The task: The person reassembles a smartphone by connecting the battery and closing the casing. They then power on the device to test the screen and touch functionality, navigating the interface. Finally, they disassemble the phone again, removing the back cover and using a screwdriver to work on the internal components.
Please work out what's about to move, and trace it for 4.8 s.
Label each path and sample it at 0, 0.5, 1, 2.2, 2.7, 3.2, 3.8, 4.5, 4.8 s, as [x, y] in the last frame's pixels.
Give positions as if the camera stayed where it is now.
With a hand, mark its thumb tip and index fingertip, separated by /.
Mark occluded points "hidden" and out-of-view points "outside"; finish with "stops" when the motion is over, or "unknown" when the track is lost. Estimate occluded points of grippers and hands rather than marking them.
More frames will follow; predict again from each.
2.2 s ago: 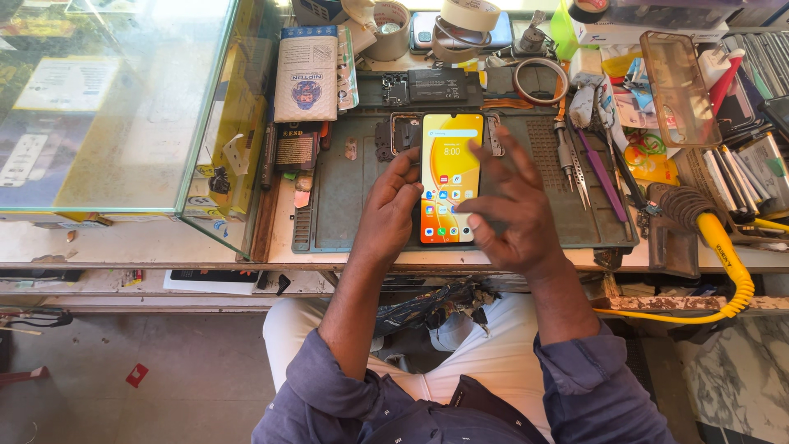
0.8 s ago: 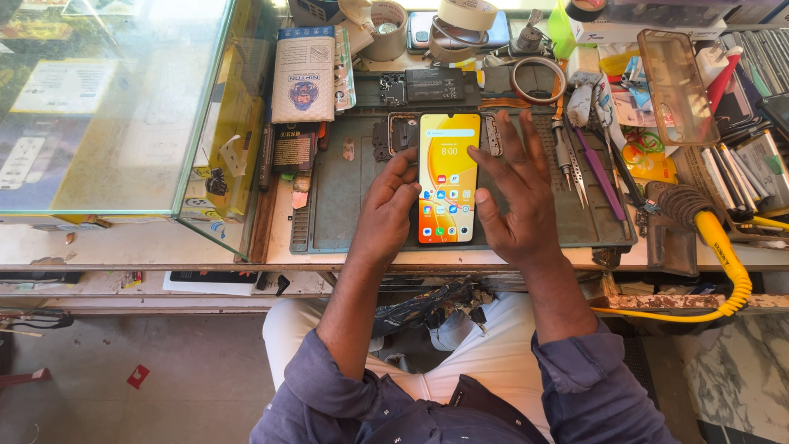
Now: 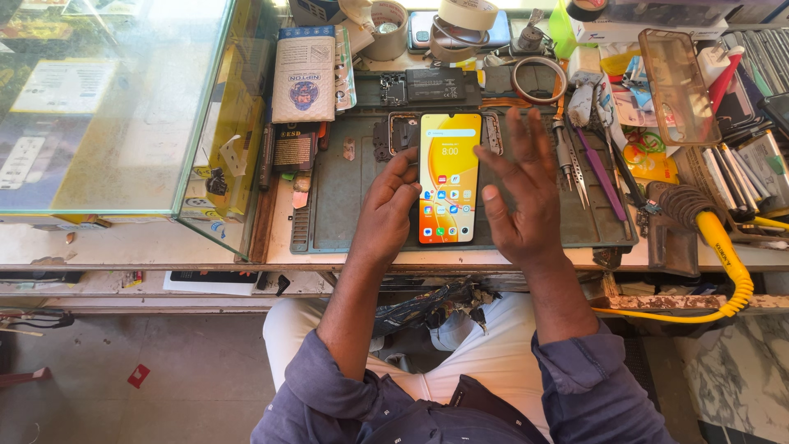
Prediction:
right hand: [487, 183]/[476, 150] [489, 180]/[482, 145] [487, 185]/[476, 150] [464, 238]/[449, 227] [472, 208]/[460, 206] [463, 211]/[459, 172] [446, 215]/[441, 184] [442, 227]/[439, 187] [455, 197]/[473, 190]

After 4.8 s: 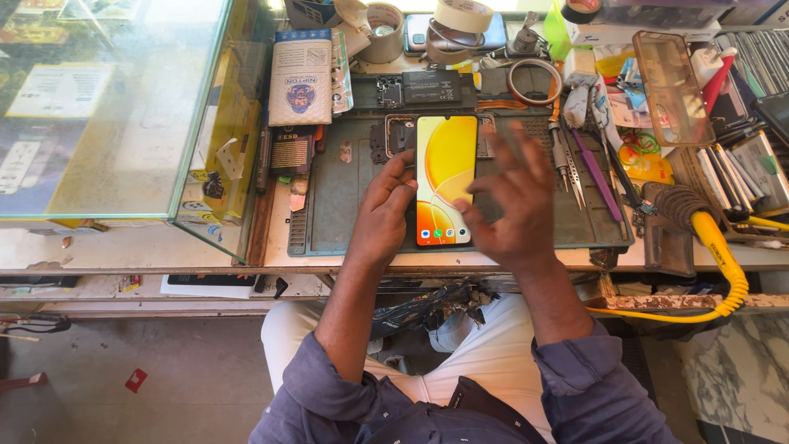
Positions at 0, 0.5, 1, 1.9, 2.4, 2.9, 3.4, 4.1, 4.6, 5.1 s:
right hand: [452, 197]/[471, 190] [461, 196]/[476, 190] [450, 210]/[458, 190] [446, 214]/[454, 183] [440, 227]/[443, 194] [440, 225]/[449, 192] [441, 224]/[449, 192] [449, 209]/[464, 194] [441, 223]/[453, 202] [450, 209]/[477, 207]

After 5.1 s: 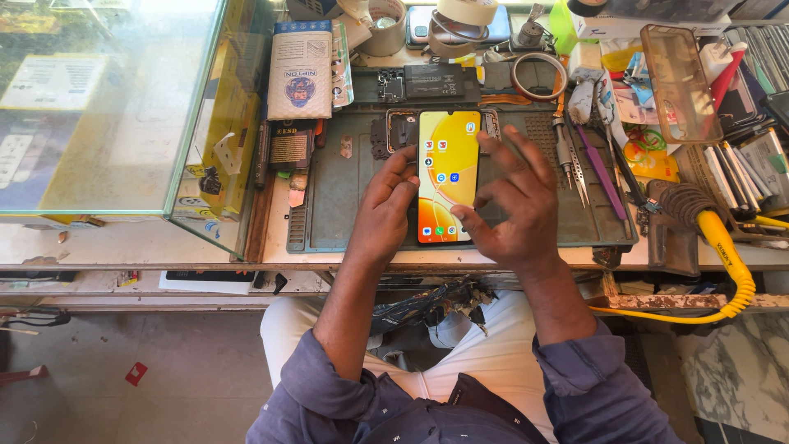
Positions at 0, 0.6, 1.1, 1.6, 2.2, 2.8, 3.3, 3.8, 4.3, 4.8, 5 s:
right hand: [450, 207]/[477, 205] [467, 205]/[465, 195] [447, 209]/[462, 162] [467, 203]/[471, 147] [476, 203]/[462, 151] [473, 202]/[460, 153] [461, 207]/[460, 155] [451, 210]/[462, 154] [469, 186]/[498, 132] [470, 168]/[470, 145] [468, 170]/[465, 157]

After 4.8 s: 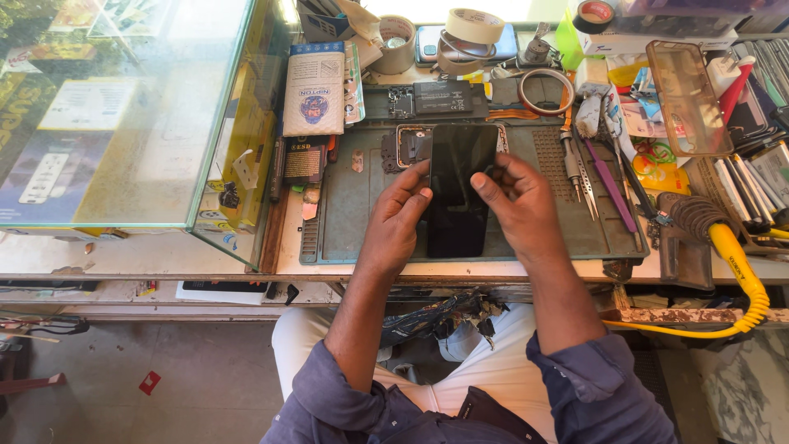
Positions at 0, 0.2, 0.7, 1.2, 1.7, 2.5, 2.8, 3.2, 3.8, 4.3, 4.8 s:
smartphone with its back cover removed: [461, 190] [461, 190] [462, 192] [462, 194] [463, 194] [459, 195] [461, 195] [461, 195] [441, 185] [441, 190] [450, 185]
left hand: [427, 191]/[435, 162] [426, 191]/[436, 161] [428, 189]/[444, 167] [439, 193]/[447, 167] [439, 191]/[449, 169] [448, 172]/[457, 169] [447, 172]/[458, 171] [447, 166]/[458, 162] [421, 160]/[427, 153] [421, 169]/[423, 156] [399, 181]/[403, 153]
right hand: [476, 180]/[476, 158] [475, 182]/[471, 170] [479, 190]/[477, 176] [479, 192]/[472, 169] [480, 193]/[472, 172] [477, 193]/[467, 177] [477, 194]/[467, 178] [475, 193]/[464, 177] [451, 219]/[451, 184] [454, 222]/[455, 200] [461, 209]/[459, 186]

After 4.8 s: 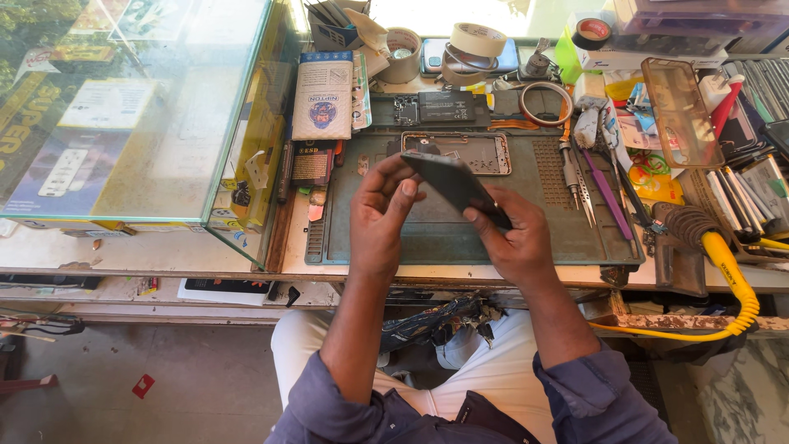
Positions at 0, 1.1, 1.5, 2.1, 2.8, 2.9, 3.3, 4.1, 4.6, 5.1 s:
smartphone with its back cover removed: [456, 189] [428, 213] stops
left hand: [409, 183]/[412, 157] [385, 201]/[398, 190] [393, 202]/[396, 184] [396, 204]/[397, 183] [398, 205]/[397, 182] [397, 204]/[397, 182] [391, 200]/[395, 185] [401, 203]/[394, 185] stops
right hand: [466, 213]/[465, 190] [434, 258]/[464, 164] [441, 255]/[491, 148] [522, 192]/[519, 144] [511, 195]/[517, 146] [509, 196]/[516, 146] [480, 209]/[495, 145] [478, 209]/[492, 148] stops

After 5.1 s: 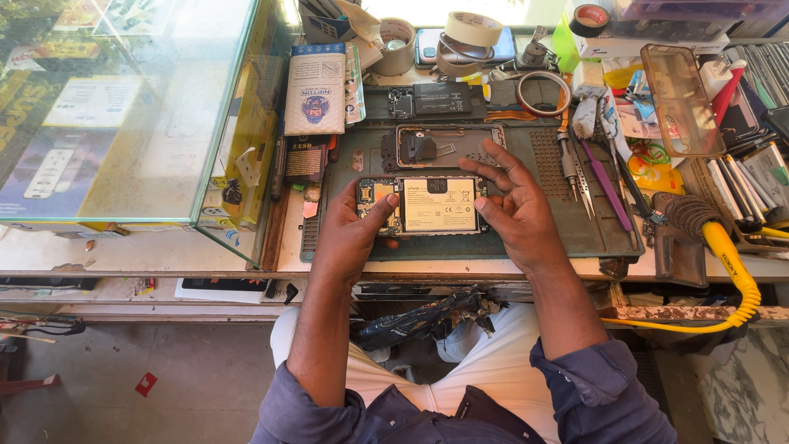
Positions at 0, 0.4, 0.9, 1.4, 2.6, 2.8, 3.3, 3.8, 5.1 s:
smartphone with its back cover removed: [422, 206] [423, 205] [422, 205] [424, 205] [424, 206] [424, 205] [432, 196] [439, 202] [439, 210]
left hand: [396, 197]/[390, 181] [390, 184]/[394, 184] [392, 185]/[395, 184] [403, 197]/[394, 181] [387, 185]/[395, 187] [385, 184]/[395, 186] [391, 192]/[381, 170] [408, 236]/[375, 166] [404, 244]/[387, 179]
right hand: [474, 201]/[484, 142] [473, 200]/[485, 142] [472, 199]/[483, 143] [472, 199]/[481, 146] [471, 199]/[480, 149] [472, 198]/[479, 150] [478, 191]/[492, 150] [477, 189]/[478, 172] [467, 196]/[471, 176]

